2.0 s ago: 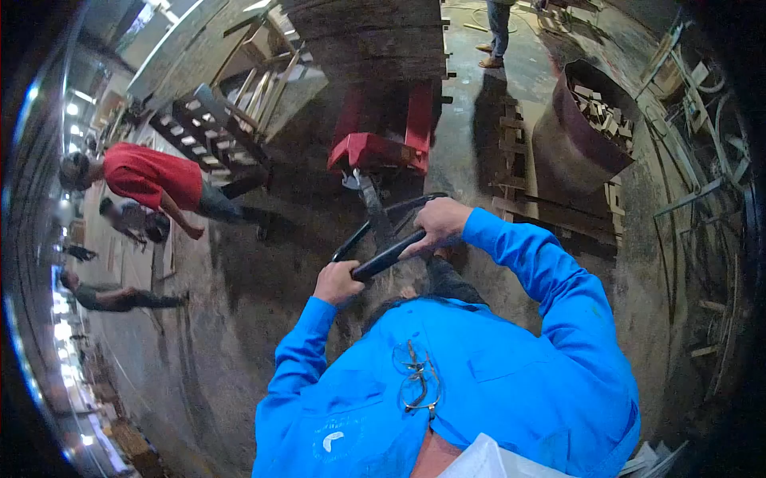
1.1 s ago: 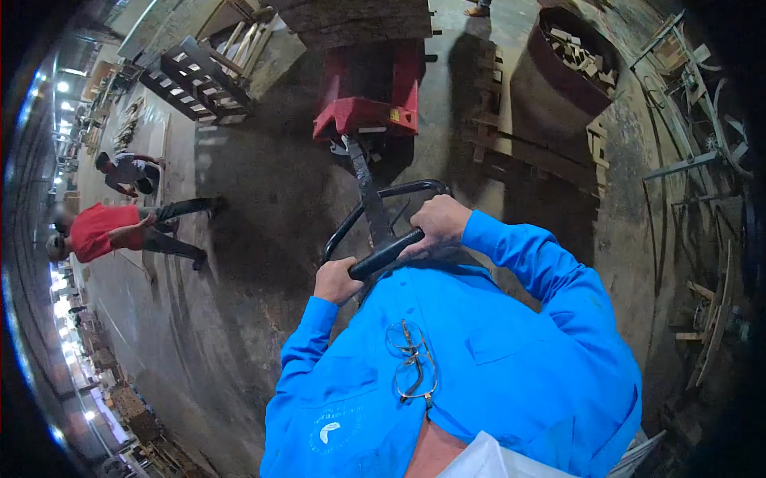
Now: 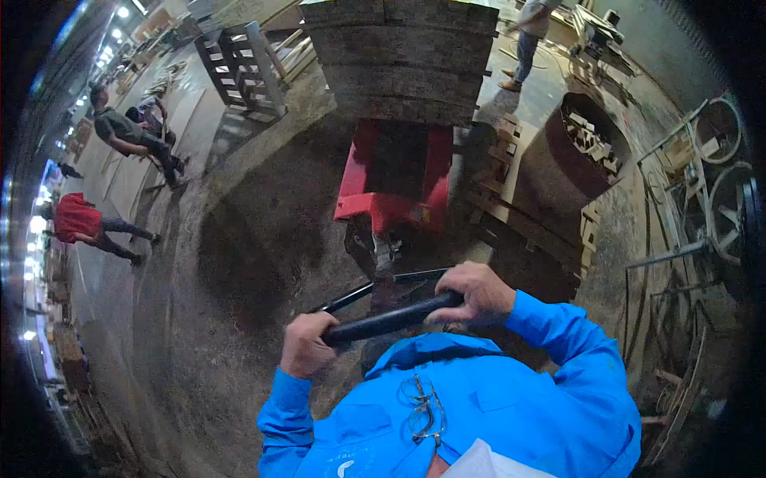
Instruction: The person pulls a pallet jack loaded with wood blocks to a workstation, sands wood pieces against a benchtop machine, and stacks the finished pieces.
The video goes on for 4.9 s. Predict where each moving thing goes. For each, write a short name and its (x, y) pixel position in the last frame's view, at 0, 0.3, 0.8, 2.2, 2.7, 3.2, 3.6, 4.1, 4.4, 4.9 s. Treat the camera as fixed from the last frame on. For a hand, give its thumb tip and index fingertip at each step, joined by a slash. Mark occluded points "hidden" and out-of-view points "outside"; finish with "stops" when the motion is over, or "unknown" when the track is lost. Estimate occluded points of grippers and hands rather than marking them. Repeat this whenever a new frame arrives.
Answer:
red pallet jack: (389, 209) (417, 209) (379, 190) (264, 191) (236, 151) (236, 112) (229, 94) (241, 75) (260, 58) (288, 39)
large stack of wood slats: (401, 60) (413, 65) (403, 83) (353, 64) (343, 47) (341, 37) (338, 37) (356, 16) (371, 8) (386, 4)
left hand: (343, 341)/(336, 327) (321, 278)/(307, 273) (334, 274)/(320, 277) (220, 222)/(211, 210) (199, 186)/(193, 172) (190, 142)/(185, 133) (197, 109)/(197, 100) (228, 66)/(229, 60) (255, 43)/(256, 37) (304, 16)/(305, 12)
right hand: (434, 325)/(450, 297) (438, 243)/(449, 233) (448, 201)/(450, 202) (276, 118)/(288, 130) (258, 107)/(273, 115) (240, 91)/(253, 99) (245, 76)/(254, 86) (259, 63)/(263, 72) (265, 48)/(270, 59) (311, 29)/(313, 40)

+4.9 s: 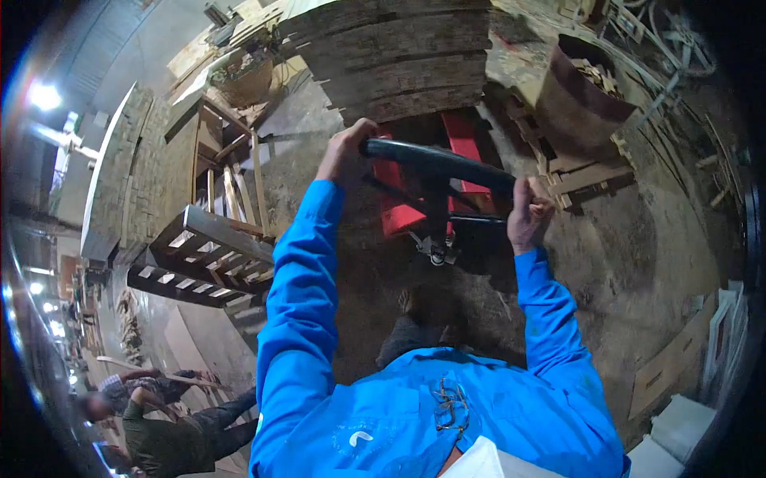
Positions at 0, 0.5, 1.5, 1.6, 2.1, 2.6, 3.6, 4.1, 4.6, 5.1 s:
red pallet jack: (429, 215) (437, 173) (459, 128) (457, 124) (449, 109) (419, 102) (428, 115) (419, 108) stops
large stack of wood slats: (395, 54) (357, 21) outside outside outside outside (377, 10) stops
left hand: (378, 144)/(372, 135) (413, 75)/(412, 67) (453, 33)/(448, 25) (452, 28)/(446, 20) (435, 15)/(426, 9) (422, 15)/(417, 10) (347, 250)/(340, 265) (297, 190)/(295, 200) (252, 129)/(250, 137) (254, 52)/(256, 56)
right hand: (519, 178)/(518, 194) (543, 127)/(558, 114) (518, 34)/(522, 17) (511, 18)/(513, 14) (494, 11)/(492, 11) outside/(492, 6) (518, 35)/(528, 35) (401, 152)/(409, 154) (308, 54)/(316, 59) (290, 5)/(303, 10)

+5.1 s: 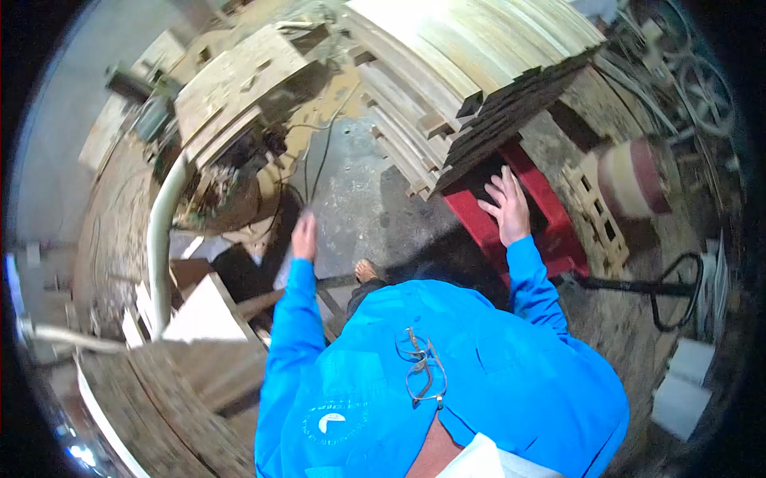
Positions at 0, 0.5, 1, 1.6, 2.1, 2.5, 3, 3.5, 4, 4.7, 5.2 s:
bundle of wood slats: (405, 78) (405, 78) (408, 78) (409, 71) (407, 70) (411, 74) (413, 71) (418, 63) (421, 60) (415, 73) (406, 74)
left hand: (310, 217)/(313, 221) (337, 2)/(339, 8) (354, 4)/(363, 15) (360, 2)/(373, 19) outside/(363, 13) (355, 5)/(367, 18) outside/(371, 14) (363, 1)/(375, 8) (359, 7)/(370, 24) (335, 5)/(345, 20) (374, 46)/(381, 72)
right hand: (511, 173)/(503, 168) (493, 103)/(488, 110) (492, 95)/(481, 98) (488, 79)/(476, 84) (476, 84)/(471, 91) (478, 94)/(476, 99) (486, 92)/(486, 93) (480, 91)/(481, 91) (484, 92)/(493, 94) (484, 98)/(482, 102) (480, 104)/(466, 112)

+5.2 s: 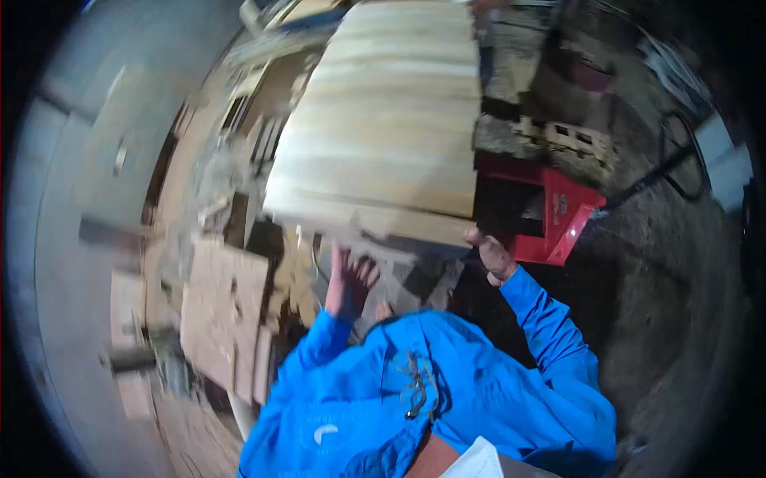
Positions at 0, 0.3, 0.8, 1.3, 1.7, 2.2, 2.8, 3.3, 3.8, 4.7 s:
bundle of wood slats: (371, 233) (385, 231) (365, 301) (411, 334) (428, 299) (420, 283) (412, 276) (415, 267) (409, 267) (409, 267)
left hand: (330, 248)/(348, 247) (347, 235)/(359, 232) (347, 314)/(356, 293) (401, 335)/(399, 339) (422, 294)/(419, 297) (418, 279)/(414, 280) (407, 274)/(406, 272) (407, 264)/(404, 266) (407, 288)/(405, 294) (420, 375)/(420, 378)
right hand: (467, 227)/(452, 228) (483, 244)/(466, 243) (473, 331)/(469, 289) (462, 328)/(464, 319) (466, 297)/(465, 297) (457, 281)/(453, 283) (444, 280)/(441, 281) (445, 269)/(443, 267) (466, 293)/(471, 294) (502, 326)/(512, 319)

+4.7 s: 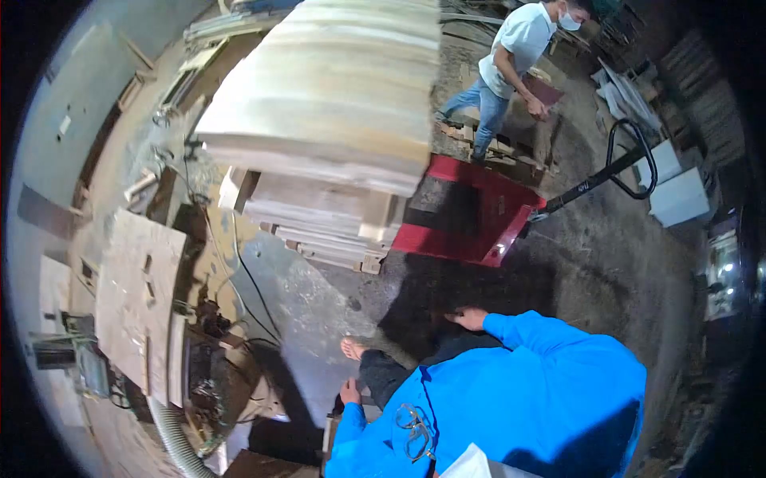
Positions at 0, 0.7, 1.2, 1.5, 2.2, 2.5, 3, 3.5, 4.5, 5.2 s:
left hand: (353, 375)/(353, 380) (397, 375)/(379, 377) outside/(402, 458) outside unknown
right hand: (445, 317)/(453, 311) (539, 274)/(533, 260) (426, 352)/(411, 330) (393, 373)/(374, 351) (355, 424)/(315, 404) (384, 401)/(340, 390) (360, 355)/(342, 353) (247, 321)/(244, 311) unknown

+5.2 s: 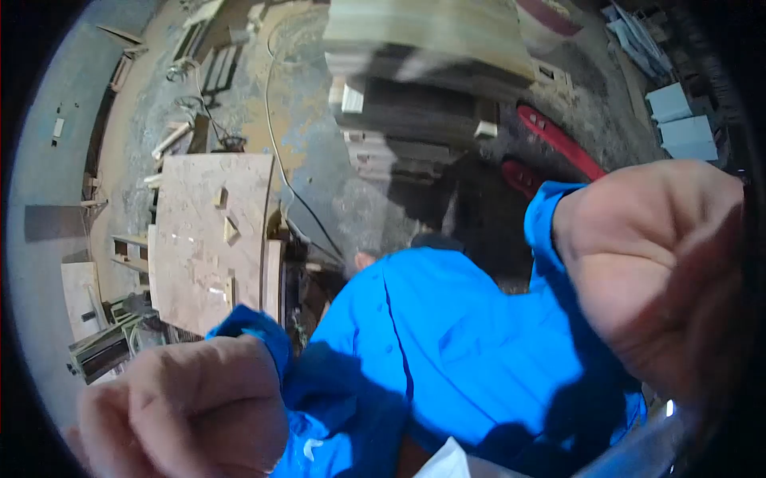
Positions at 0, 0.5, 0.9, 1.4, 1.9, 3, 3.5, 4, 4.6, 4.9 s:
second bundle of wood slats: (425, 69) (425, 69) (431, 68) (427, 65) (245, 198) (215, 289) (214, 293) (220, 281) (225, 276) (224, 282)
right hand: (673, 303)/(669, 232) (577, 63)/(567, 54) (535, 76)/(522, 86) (538, 67)/(527, 77) (306, 118)/(307, 108) (211, 236)/(179, 238) (215, 244)/(183, 246) (220, 233)/(189, 222) (321, 236)/(322, 235) (301, 247)/(300, 244)

